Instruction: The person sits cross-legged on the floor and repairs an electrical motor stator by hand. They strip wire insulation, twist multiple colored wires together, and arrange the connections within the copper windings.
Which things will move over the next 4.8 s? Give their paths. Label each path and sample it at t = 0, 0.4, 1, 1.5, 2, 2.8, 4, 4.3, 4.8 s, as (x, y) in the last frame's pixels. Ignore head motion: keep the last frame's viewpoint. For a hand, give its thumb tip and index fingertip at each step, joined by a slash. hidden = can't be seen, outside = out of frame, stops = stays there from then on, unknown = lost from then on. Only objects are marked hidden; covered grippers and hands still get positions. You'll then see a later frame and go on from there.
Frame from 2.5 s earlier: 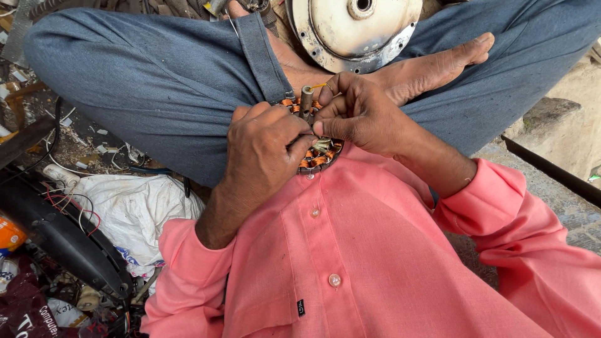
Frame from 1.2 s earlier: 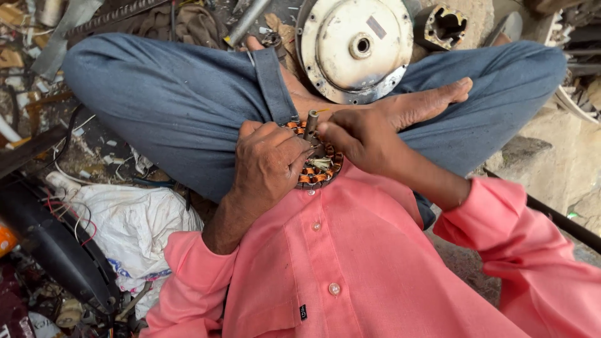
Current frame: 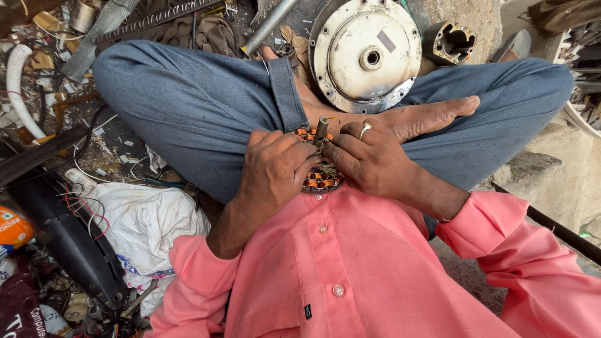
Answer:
motor stator with copper windings: (317, 161) (317, 161) (321, 157) (323, 157) (318, 156) (321, 148) stops
short yellow wire: (332, 118) hidden hidden hidden (326, 131) hidden (324, 152) (330, 161) (326, 164)
left hand: (317, 158)/(313, 152) (309, 152)/(309, 148) (324, 166)/(318, 153) (313, 161)/(310, 150) (299, 155)/(300, 150) (306, 156)/(303, 147) (302, 154)/(299, 147) stops
right hand: (337, 165)/(323, 148) (329, 166)/(320, 150) (321, 166)/(312, 152) (329, 138)/(331, 111) (325, 136)/(325, 124) (337, 137)/(336, 128) (333, 155)/(328, 139) (336, 158)/(328, 148) (339, 164)/(323, 148)

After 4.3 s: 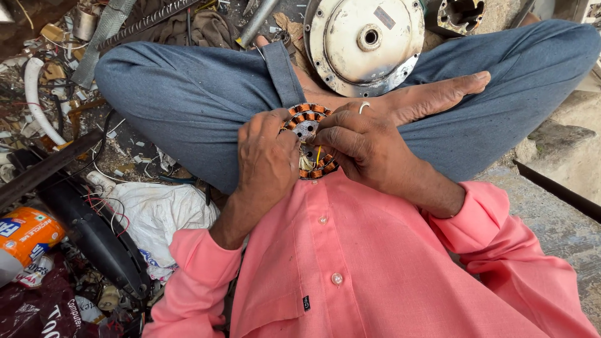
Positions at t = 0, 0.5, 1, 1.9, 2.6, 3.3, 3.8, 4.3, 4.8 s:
motor stator with copper windings: (309, 141) (307, 141) (306, 141) (305, 141) (306, 138) (305, 139) (310, 140) (307, 137) (322, 148)
short yellow wire: (318, 154) (315, 157) (318, 161) (297, 157) (297, 155) (299, 125) (337, 84) (301, 133) (314, 79)
left hand: (297, 148)/(293, 146) (295, 146)/(294, 145) (292, 150)/(294, 138) (289, 150)/(293, 140) (295, 150)/(294, 147) (294, 148)/(293, 141) (303, 159)/(301, 139) (300, 148)/(295, 139) (310, 152)/(304, 142)
right hand: (325, 151)/(314, 141) (330, 156)/(310, 141) (329, 153)/(313, 145) (322, 156)/(309, 138) (329, 152)/(313, 140) (326, 152)/(313, 138) (345, 116)/(343, 101) (319, 150)/(312, 132) (333, 102)/(317, 123)

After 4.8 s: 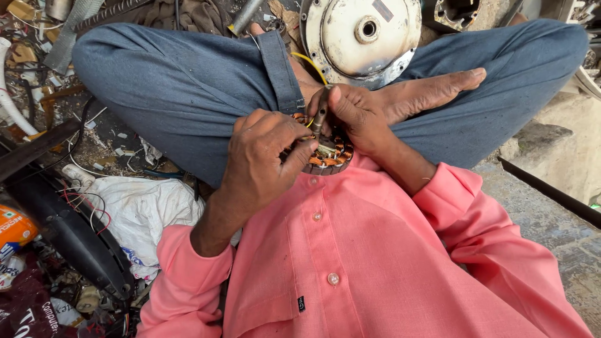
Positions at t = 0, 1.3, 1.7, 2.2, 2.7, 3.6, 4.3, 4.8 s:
short yellow wire: (316, 68) (293, 84) (295, 81) (294, 78) (295, 80) (293, 84) (291, 86) (375, 133)
left hand: (309, 144)/(303, 134) (296, 141)/(296, 137) (295, 139)/(298, 135) (295, 134)/(303, 127) (295, 133)/(299, 130) (292, 141)/(306, 139) (295, 146)/(299, 142) (299, 136)/(301, 128)
right hand: (335, 93)/(317, 114) (316, 108)/(306, 123) (318, 108)/(307, 122) (317, 110)/(307, 120) (316, 111)/(305, 120) (313, 115)/(304, 123) (313, 115)/(303, 124) (353, 109)/(343, 111)

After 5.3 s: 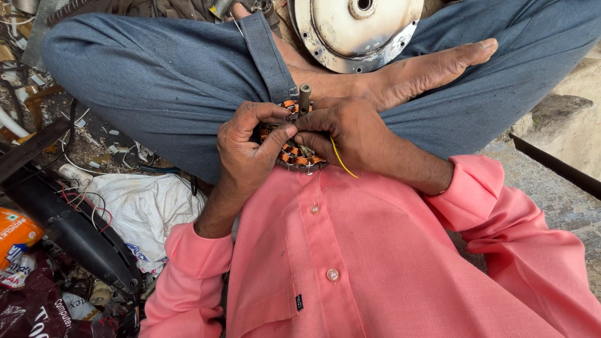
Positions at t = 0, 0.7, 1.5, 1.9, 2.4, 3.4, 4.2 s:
short yellow wire: (339, 158) (340, 163) (344, 170) (352, 162) (351, 169) (354, 169) (340, 129)
left hand: (293, 125)/(284, 112) (298, 129)/(288, 117) (292, 136)/(291, 111) (288, 140)/(290, 115) (288, 142)/(292, 124) (292, 151)/(291, 125) (293, 141)/(287, 108)
right hand: (299, 143)/(295, 128) (305, 141)/(303, 128) (306, 145)/(299, 129) (306, 150)/(301, 138) (304, 149)/(302, 140) (306, 162)/(304, 154) (291, 114)/(299, 106)

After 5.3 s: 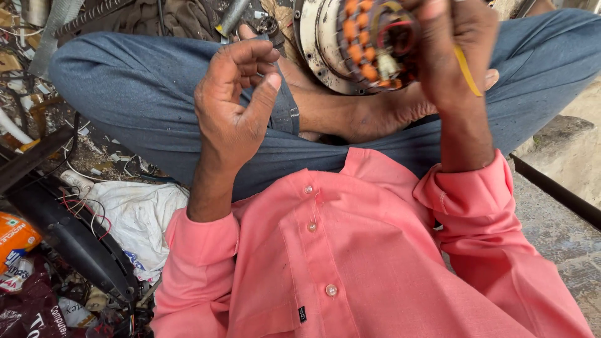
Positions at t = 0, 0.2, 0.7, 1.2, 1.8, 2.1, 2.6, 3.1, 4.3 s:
motor stator with copper windings: (383, 42) (450, 25) (381, 20) (369, 25) (378, 16) (384, 18) stops
short yellow wire: (466, 70) (536, 63) (414, 74) (403, 72) (461, 77) (426, 89) (388, 78) (357, 67) (388, 67)
left hand: (275, 77)/(265, 54) (300, 58)/(294, 28) (318, 49)/(320, 12) (322, 51)/(325, 6) (338, 63)/(351, 48) (367, 81)/(373, 28) (377, 89)/(377, 58) (333, 67)/(327, 57) (370, 85)/(380, 66)
right hand: (437, 6)/(417, 25) outside/(485, 10) (384, 13)/(391, 8) (368, 33)/(377, 12) (448, 38)/(452, 21) (421, 51)/(426, 33) (403, 83)/(400, 63) (409, 71)/(410, 56) (401, 63)/(409, 65)

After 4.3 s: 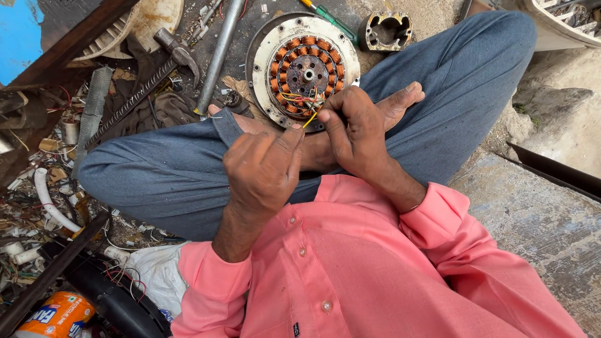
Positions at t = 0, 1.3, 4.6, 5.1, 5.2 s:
left hand: (296, 139)/(294, 125) (305, 91)/(305, 66) unknown
right hand: (326, 110)/(333, 110) (306, 86)/(300, 67) unknown

